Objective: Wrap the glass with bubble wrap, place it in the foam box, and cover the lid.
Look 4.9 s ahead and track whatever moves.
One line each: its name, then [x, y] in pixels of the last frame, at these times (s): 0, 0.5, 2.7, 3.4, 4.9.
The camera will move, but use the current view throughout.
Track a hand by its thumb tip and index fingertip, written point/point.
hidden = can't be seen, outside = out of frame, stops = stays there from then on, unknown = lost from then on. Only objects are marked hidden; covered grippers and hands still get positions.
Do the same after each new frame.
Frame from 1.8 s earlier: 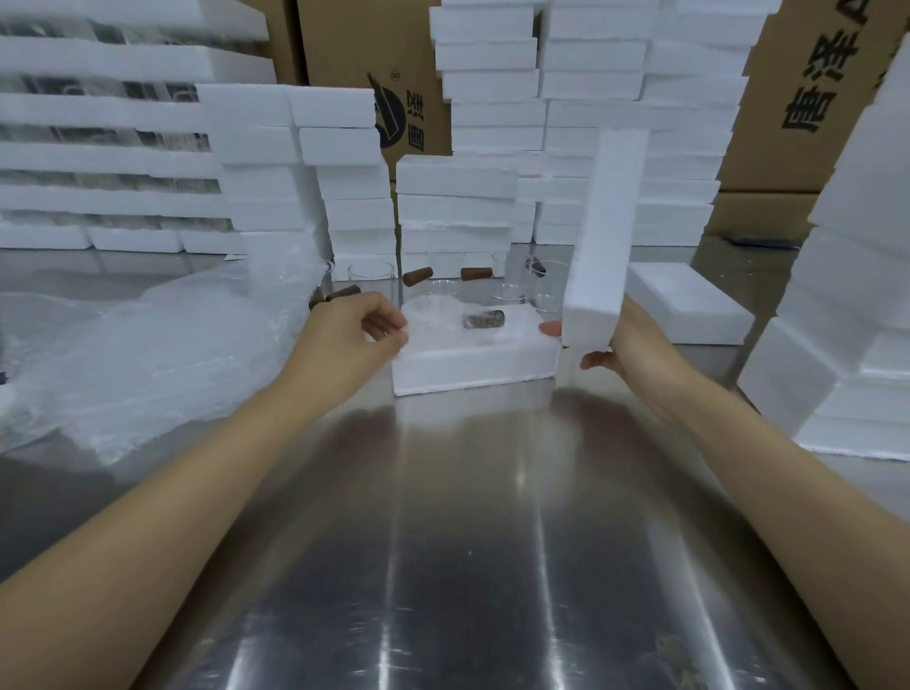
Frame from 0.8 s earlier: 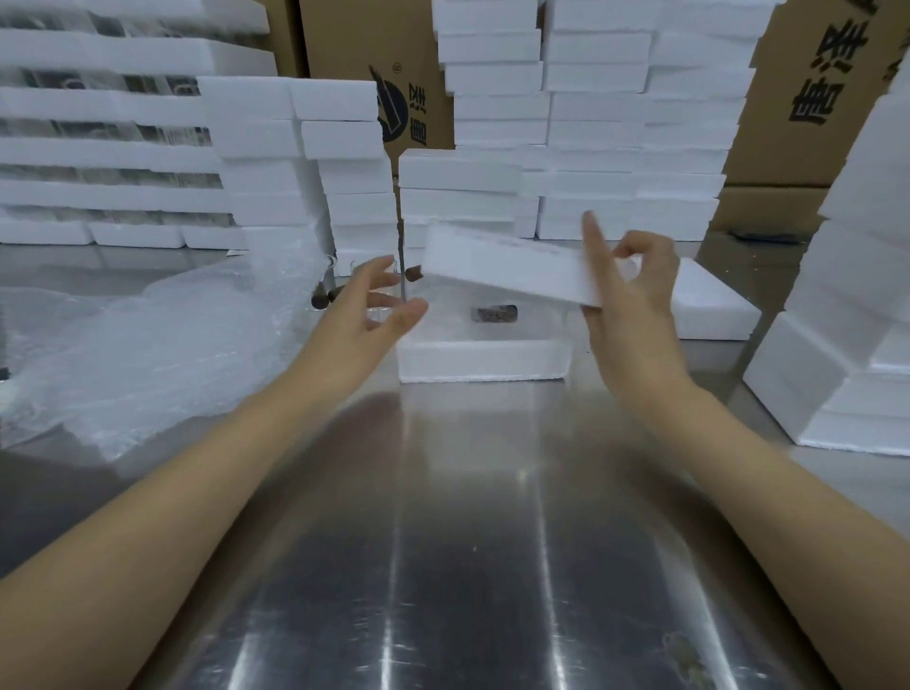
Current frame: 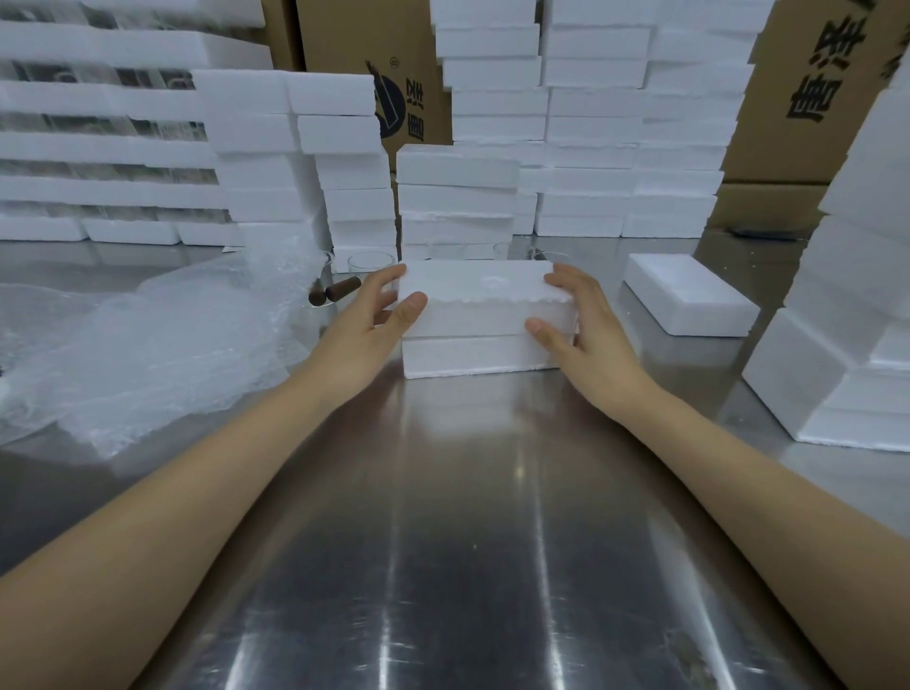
white foam lid: [483, 296] [481, 299] [438, 88] [446, 91] [446, 91]
white foam box base: [481, 354] [479, 360] [443, 128] stops
white foam box base: [690, 294] [690, 294] hidden [684, 283] [478, 307]
glass cup with wooden handle: [368, 272] [368, 272] [368, 272] [372, 279] [408, 229]
left hand: [425, 291]/[410, 263] [413, 287]/[405, 268] [389, 323]/[378, 278] [363, 334]/[362, 295] [359, 254]/[379, 254]
right hand: [531, 315]/[544, 274] [526, 333]/[541, 285] [527, 76]/[532, 107] [647, 316]/[660, 299] [511, 311]/[527, 252]

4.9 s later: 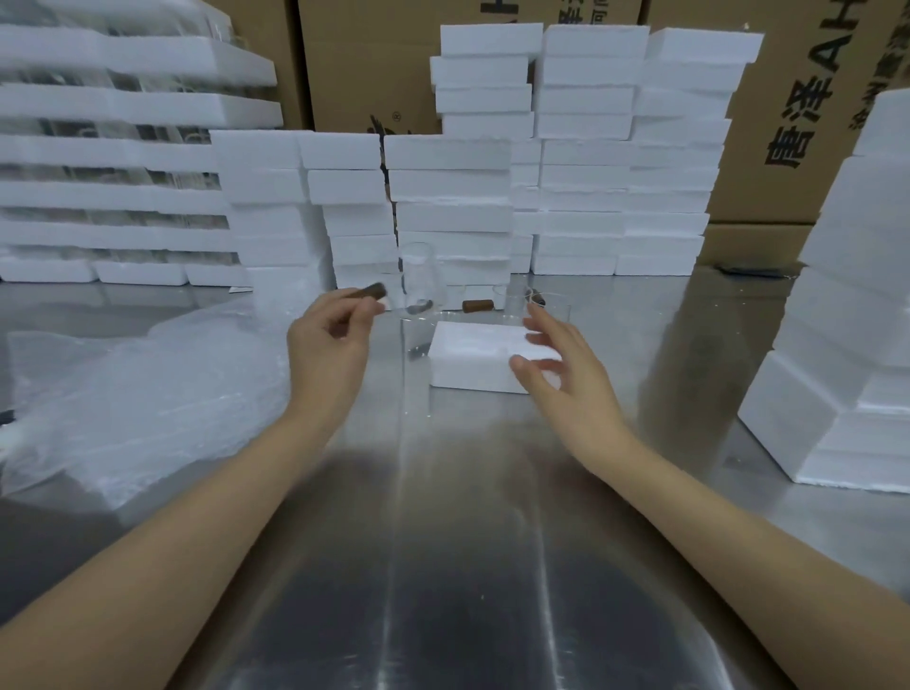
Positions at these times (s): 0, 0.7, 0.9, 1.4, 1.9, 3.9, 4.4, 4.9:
glass cup with wooden handle: [412, 277] [527, 350] [528, 344] [550, 334] [545, 323] hidden hidden [412, 309]
bubble wrap sheet: [164, 391] [282, 286] [380, 279] [434, 380] [438, 380] hidden [551, 398] [479, 299]
left hand: [366, 302]/[385, 302] [252, 283]/[265, 295] [334, 235]/[351, 251] [352, 358]/[338, 322] [428, 402]/[434, 412] unknown
right hand: [512, 356]/[526, 300] [510, 352]/[535, 324] [522, 342]/[532, 328] [551, 327]/[548, 331] [549, 312]/[571, 293] unknown

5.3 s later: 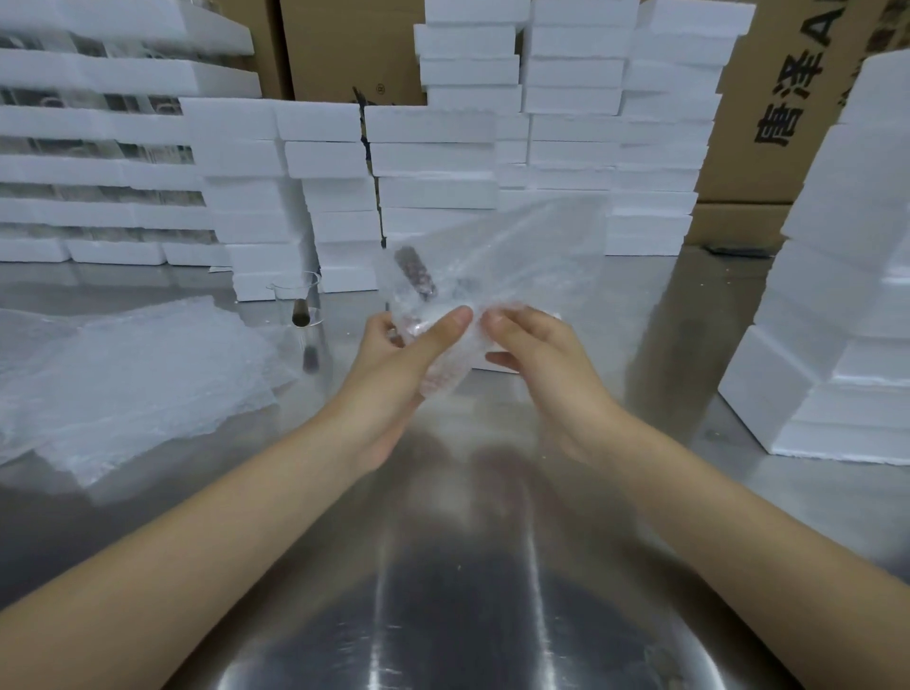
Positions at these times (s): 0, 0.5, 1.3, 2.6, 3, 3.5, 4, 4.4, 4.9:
glass cup with wooden handle: [432, 316] [468, 348] [469, 341] [474, 357] [446, 388] [474, 358] [454, 372] [445, 356] [446, 344]
bubble wrap sheet: [491, 285] [492, 323] [483, 327] [474, 344] [446, 391] [472, 351] [452, 361] [444, 346] [446, 340]
left hand: [473, 318]/[434, 313] [485, 348]/[494, 326] [489, 377]/[443, 332] [477, 334]/[480, 312] [456, 314]/[475, 340] [476, 321]/[508, 335] [444, 354]/[447, 366] [433, 340]/[452, 343] [440, 330]/[452, 326]
right hand: [483, 312]/[466, 319] [483, 338]/[496, 299] [487, 363]/[513, 305] [466, 364]/[448, 357] [463, 380]/[459, 339] [470, 353]/[474, 327] [465, 362]/[441, 348] [459, 362]/[449, 319] [430, 383]/[454, 313]

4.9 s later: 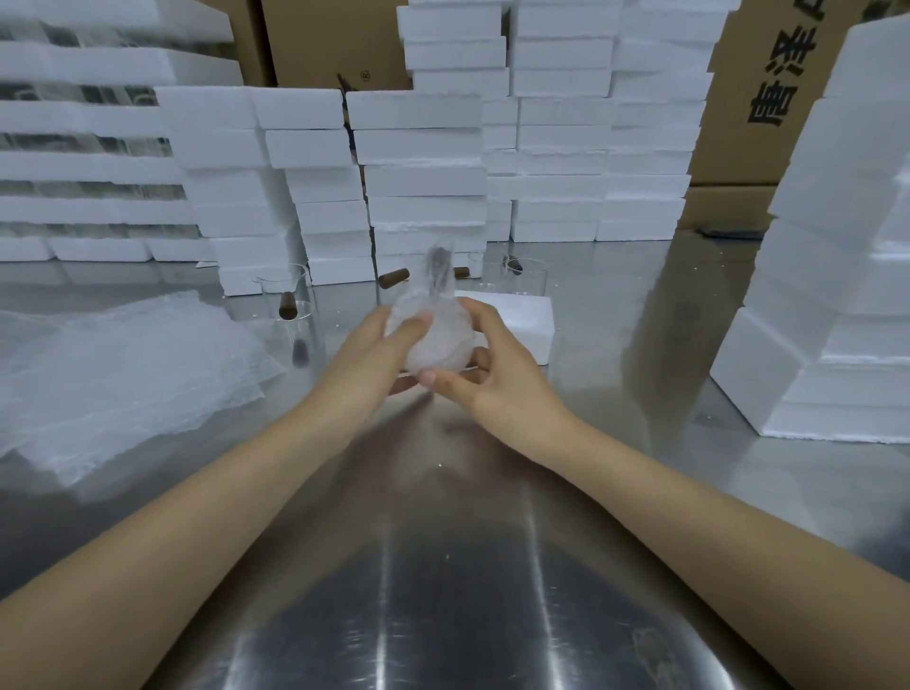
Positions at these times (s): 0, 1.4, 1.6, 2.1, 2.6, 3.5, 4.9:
white foam box base: [503, 323] [503, 323] [503, 323] [503, 323] [503, 323] [503, 323] [416, 401]
glass cup with wooden handle: [432, 333] [425, 364] [422, 350] [419, 347] [417, 356] [431, 352] [410, 331]
bubble wrap sheet: [432, 329] [422, 371] [418, 354] [417, 348] [419, 362] [440, 348] [420, 328]
left hand: [426, 318]/[438, 314] [413, 290]/[394, 365] [368, 266]/[419, 325] [326, 254]/[407, 290] [457, 358]/[443, 309] [456, 367]/[436, 256] [420, 356]/[437, 281]
right hand: [417, 373]/[440, 302] [462, 326]/[453, 344] [468, 320]/[462, 333] [468, 322]/[454, 333] [472, 323]/[467, 331] [466, 340]/[455, 315] [474, 404]/[450, 391]

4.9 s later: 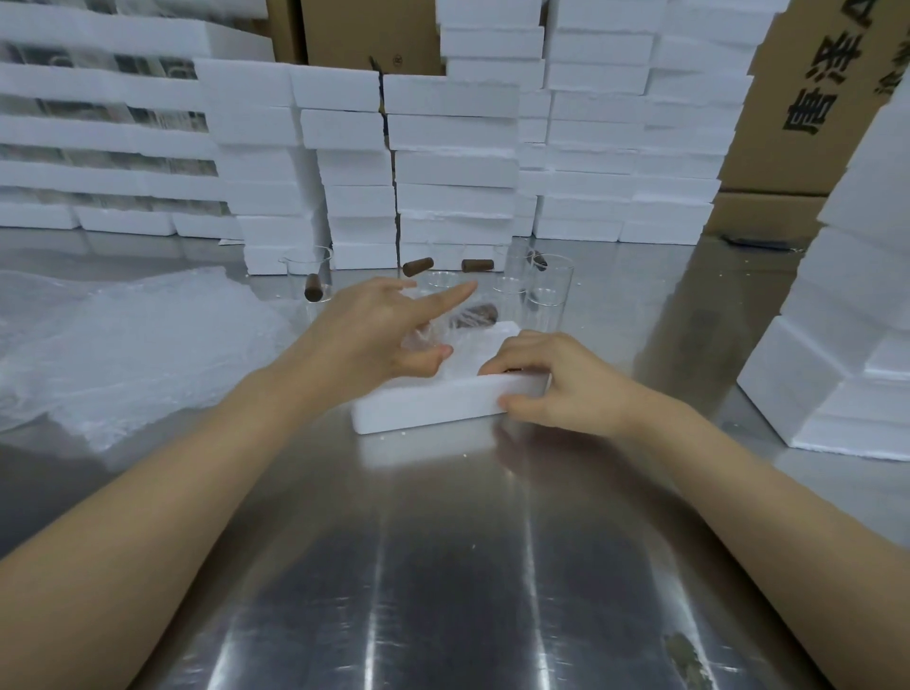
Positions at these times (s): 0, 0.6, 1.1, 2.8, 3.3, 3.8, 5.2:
white foam box base: [448, 390] [456, 369] [478, 348] [482, 340] stops
glass cup with wooden handle: [441, 320] [443, 328] [459, 311] [459, 311] [459, 311] [459, 311] hidden
white foam lid: hidden hidden hidden outside [800, 49] [620, 147] [501, 310]
stack of white foam trays: [849, 296] [849, 296] [849, 296] [849, 296] [801, 271] [690, 287] [690, 287]
left hand: [449, 346]/[471, 271] [438, 314]/[453, 268] [416, 330]/[418, 333] [425, 297]/[416, 279] [422, 311]/[418, 289] [439, 330]/[424, 281] [453, 356]/[424, 242]
right hand: [499, 397]/[476, 382] [507, 385]/[489, 369] [524, 368]/[513, 355] outside [744, 117]/[820, 10] [636, 216]/[670, 167] [579, 290]/[546, 288]

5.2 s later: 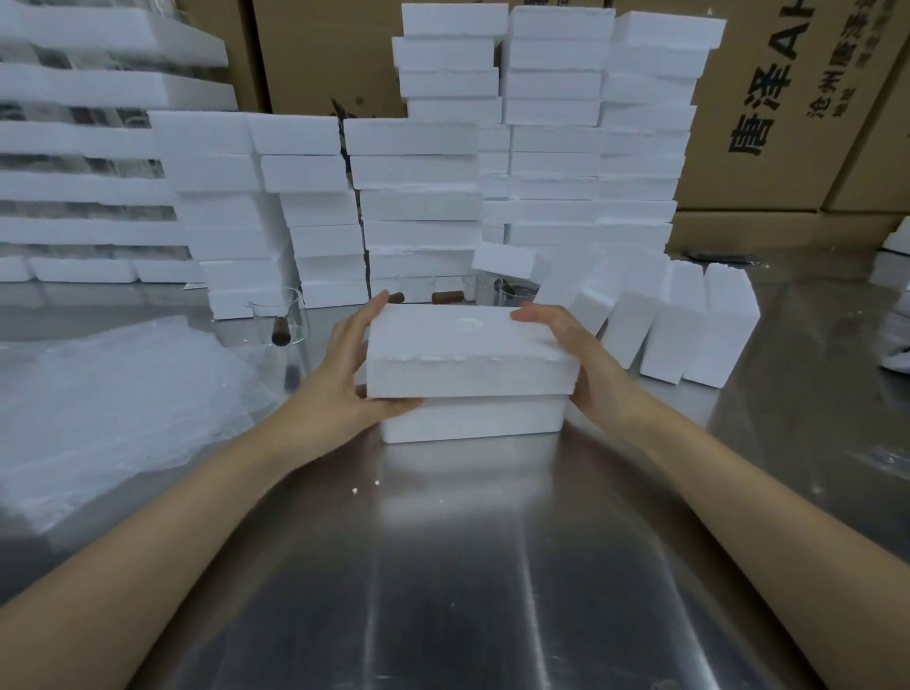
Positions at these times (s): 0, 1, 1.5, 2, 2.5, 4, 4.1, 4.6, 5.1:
white foam box base: [473, 414] [473, 414] [468, 420] [473, 398] [472, 392] [354, 331] [356, 318] stops
white foam lid: [469, 349] [471, 357] [470, 359] [474, 340] [477, 334] [357, 292] [360, 282] stops
glass cup with wooden handle: [414, 294] [414, 294] [414, 294] [414, 294] [409, 293] [257, 267] [277, 264] [371, 313] [439, 369]
left hand: [423, 399]/[388, 284] [423, 409]/[408, 317] [414, 401]/[407, 320] [378, 330]/[367, 301] [388, 316]/[383, 320] [230, 293]/[227, 268] [270, 289]/[271, 266] [359, 327]/[354, 307] [396, 376]/[403, 362]
right hand: [545, 324]/[513, 323] [531, 329]/[512, 320] [529, 417]/[515, 325] [534, 365]/[526, 314] [527, 402]/[526, 312] [402, 325]/[378, 276] [404, 318]/[379, 271] [448, 315]/[424, 288] [426, 376]/[445, 322]

